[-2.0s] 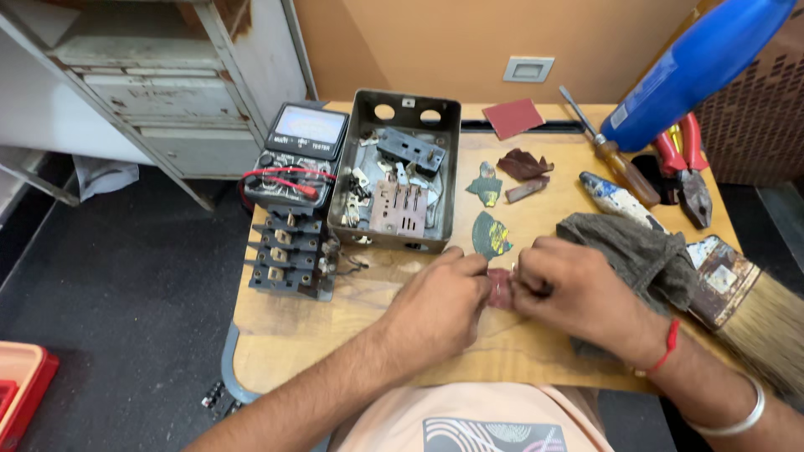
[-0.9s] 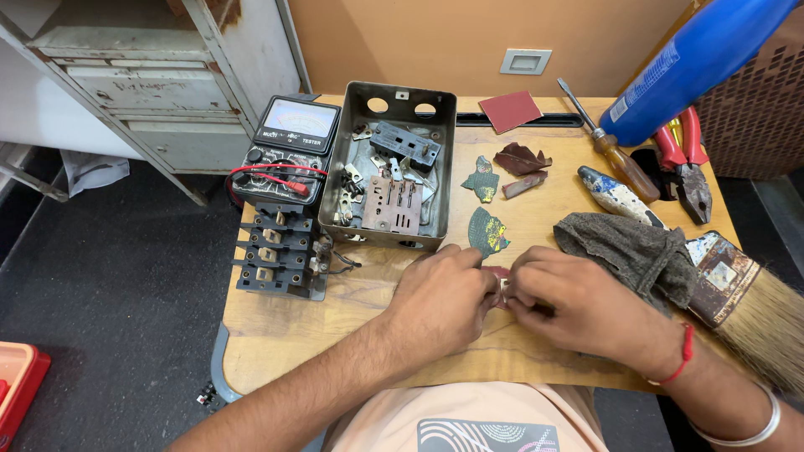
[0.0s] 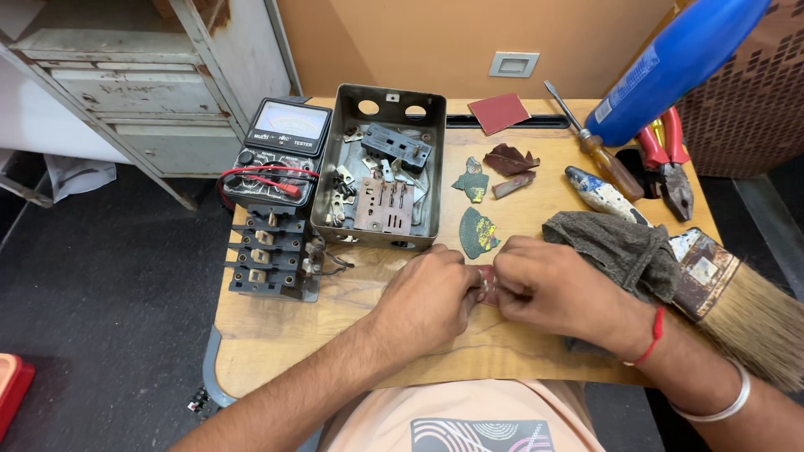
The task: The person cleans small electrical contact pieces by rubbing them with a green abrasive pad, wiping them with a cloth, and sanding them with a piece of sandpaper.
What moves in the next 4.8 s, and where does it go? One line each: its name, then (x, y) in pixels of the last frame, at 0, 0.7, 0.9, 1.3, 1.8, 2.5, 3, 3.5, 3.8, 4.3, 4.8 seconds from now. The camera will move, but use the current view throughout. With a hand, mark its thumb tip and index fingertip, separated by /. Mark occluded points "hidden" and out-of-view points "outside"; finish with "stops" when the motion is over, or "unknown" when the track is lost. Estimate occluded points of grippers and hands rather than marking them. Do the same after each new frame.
small metal contact piece: hidden hidden hidden hidden hidden (485, 283) (493, 285) (500, 288) (505, 290) (505, 294) (508, 311)
right hand: (497, 295)/(523, 287) (501, 318)/(519, 309) (495, 322)/(519, 314) (503, 295)/(522, 287) (505, 299)/(515, 291) (491, 329)/(507, 320) (491, 321)/(518, 315) (497, 308)/(520, 302) (513, 304)/(549, 295) (506, 320)/(529, 306) (510, 327)/(527, 315)

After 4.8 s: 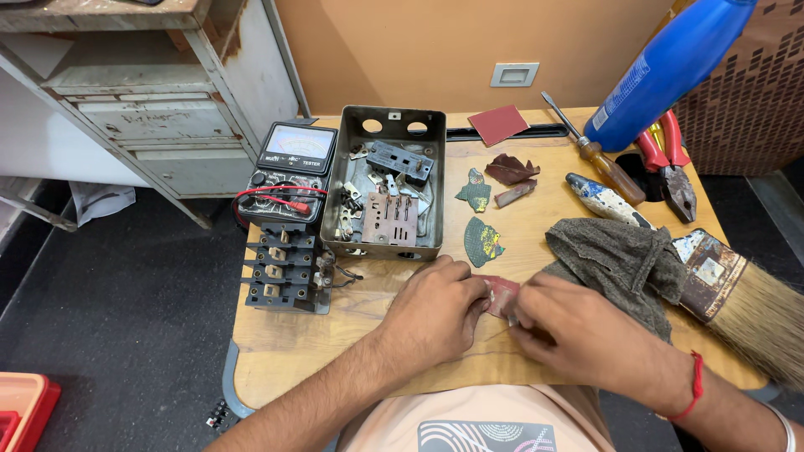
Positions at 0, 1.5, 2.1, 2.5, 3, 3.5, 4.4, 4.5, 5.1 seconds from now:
small metal contact piece: (513, 319) (525, 287) (564, 323) (539, 317) (511, 310) (487, 304) (471, 295) hidden hidden
worn red sandpaper piece: (501, 298) hidden (494, 290) (494, 290) (494, 290) (507, 296) (544, 273) (530, 281) (551, 295)
dark grey cloth: (618, 269) (602, 314) (599, 294) (532, 319) (602, 333) (678, 304) stops
left hand: (478, 308)/(475, 302) (515, 293)/(518, 300) (564, 330)/(564, 328) (472, 345)/(469, 326) (459, 329)/(456, 316) (471, 307)/(474, 313) (501, 291)/(490, 291) (519, 290)/(511, 289) (527, 320)/(523, 305)
right hand: (515, 335)/(532, 322) (578, 287)/(579, 251) (611, 262)/(623, 245) (537, 305)/(527, 275) (615, 346)/(584, 329) (503, 319)/(505, 282) (552, 283)/(550, 248) (549, 299)/(538, 280) (552, 313)/(539, 285)

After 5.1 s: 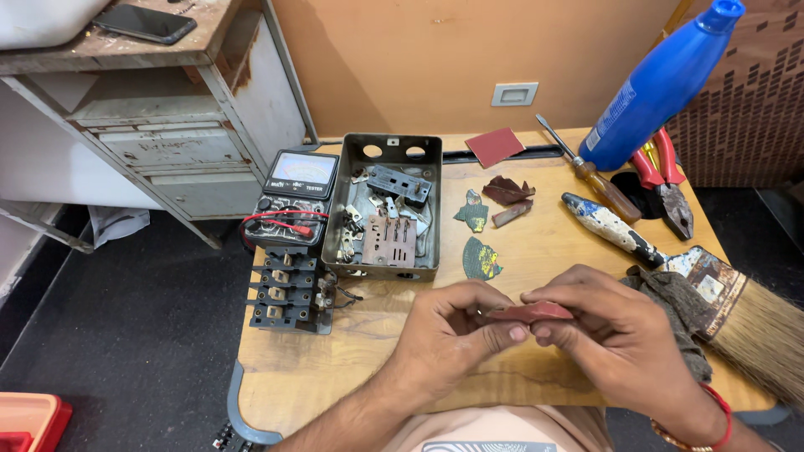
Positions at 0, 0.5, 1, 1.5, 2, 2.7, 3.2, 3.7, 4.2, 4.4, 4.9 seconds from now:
small metal contact piece: hidden hidden hidden (487, 315) hidden hidden (482, 321) (562, 283) (551, 297) (546, 297) (544, 282)
worn red sandpaper piece: (529, 313) (525, 315) (531, 326) (559, 297) (546, 274) (549, 276) (558, 290) (543, 276) (531, 275) stops
left hand: (520, 335)/(516, 320) (506, 340)/(493, 288) (518, 339)/(520, 331) (524, 307)/(516, 303) (514, 288)/(521, 272) (507, 291)/(514, 284) (544, 285)/(532, 277) (523, 325)/(532, 303) (526, 327)/(519, 302) (521, 322)/(509, 308) (510, 316)/(513, 308)
right hand: (546, 327)/(533, 300) (564, 327)/(558, 324) (567, 352)/(558, 322) (589, 301)/(592, 290) (566, 329)/(543, 299) (535, 386)/(515, 353) (493, 332)/(502, 323) (569, 294)/(575, 283) (569, 312)/(564, 300) (561, 316)/(556, 304) (554, 309)/(558, 299)

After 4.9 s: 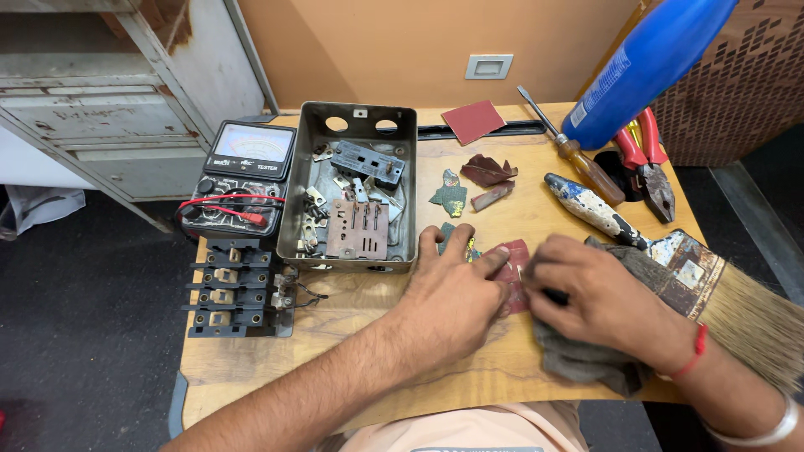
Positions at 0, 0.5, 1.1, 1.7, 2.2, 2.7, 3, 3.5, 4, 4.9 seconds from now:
small metal contact piece: (523, 272) (530, 291) (533, 295) (524, 278) (519, 270) (530, 292) (522, 287) (524, 290) (526, 292) (530, 293)
left hand: (487, 310)/(491, 301) (483, 321)/(487, 305) (508, 297)/(511, 265) (504, 297)/(497, 266) (502, 299)/(499, 264) (501, 300)/(501, 263) (497, 296)/(500, 257) (498, 306)/(497, 263) (497, 296)/(501, 255) (492, 302)/(497, 264)
right hand: (533, 301)/(538, 290) (540, 320)/(547, 311) (547, 322)/(554, 310) (536, 303)/(542, 290) (531, 299)/(543, 288) (544, 320)/(549, 310) (535, 313)/(544, 303) (520, 292)/(538, 277) (540, 319)/(550, 308) (540, 316)/(545, 307)

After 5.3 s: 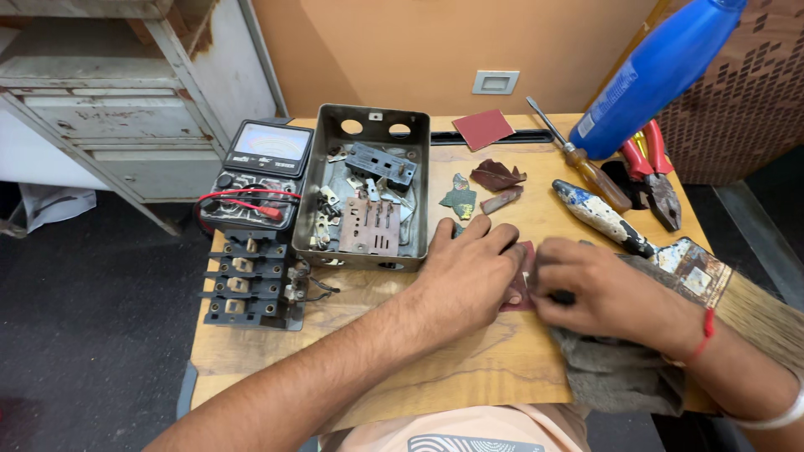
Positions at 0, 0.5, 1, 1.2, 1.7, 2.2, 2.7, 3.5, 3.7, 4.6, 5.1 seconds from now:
small metal contact piece: (528, 280) (533, 285) (537, 290) (549, 302) (552, 287) (555, 273) (550, 268) (540, 245) (536, 250) (526, 261) (520, 258)
worn red sandpaper piece: (520, 276) (518, 288) (522, 276) (524, 279) (526, 277) (535, 278) (535, 278) (564, 254) (577, 255) (578, 250) (569, 263)
left hand: (505, 295)/(511, 258) (502, 301)/(513, 257) (506, 305)/(506, 263) (501, 305)/(507, 261) (508, 299)/(510, 261) (538, 289)/(534, 278) (535, 275)/(530, 283) (526, 260)/(523, 261) (526, 260)/(521, 264) (518, 266)/(523, 273) (510, 258)/(517, 272)
right hand: (539, 307)/(543, 297) (535, 290)/(550, 276) (550, 318)/(559, 306) (561, 329)/(568, 320) (562, 310)/(561, 293) (581, 258)/(594, 253) (588, 250)/(595, 247) (557, 273)/(541, 236) (570, 269)/(564, 232) (559, 288)/(540, 267) (552, 305)/(528, 272)

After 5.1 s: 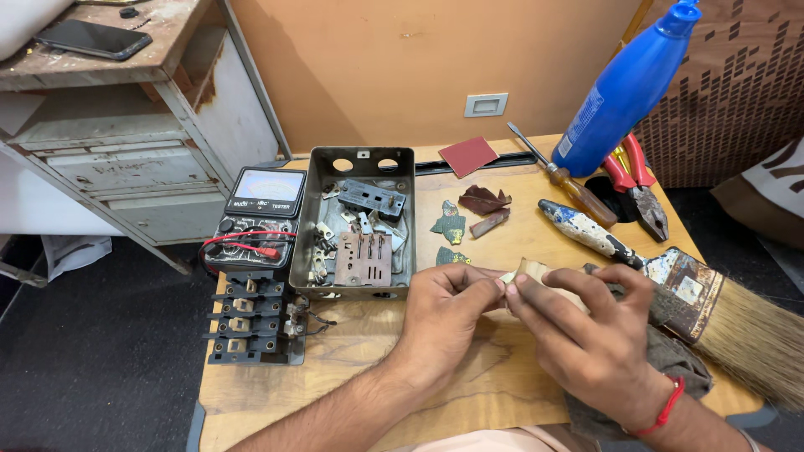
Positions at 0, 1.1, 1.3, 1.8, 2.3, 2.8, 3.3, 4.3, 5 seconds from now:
small metal contact piece: (506, 279) (509, 283) (516, 280) (512, 285) (514, 290) (516, 290) (515, 293) stops
worn red sandpaper piece: (546, 284) (538, 275) (547, 268) (529, 266) (544, 263) (546, 260) (540, 263) (538, 280) hidden
left hand: (497, 279)/(505, 292) (504, 286)/(507, 298) (507, 284)/(505, 299) (506, 289)/(509, 298) (509, 292)/(512, 302) stops
right hand: (541, 323)/(514, 292) (543, 318)/(519, 295) (556, 303)/(527, 285) (551, 301)/(520, 283) (561, 304)/(525, 287) (573, 291)/(532, 283) (572, 289)/(531, 277) (564, 324)/(520, 301) (567, 325)/(530, 303)

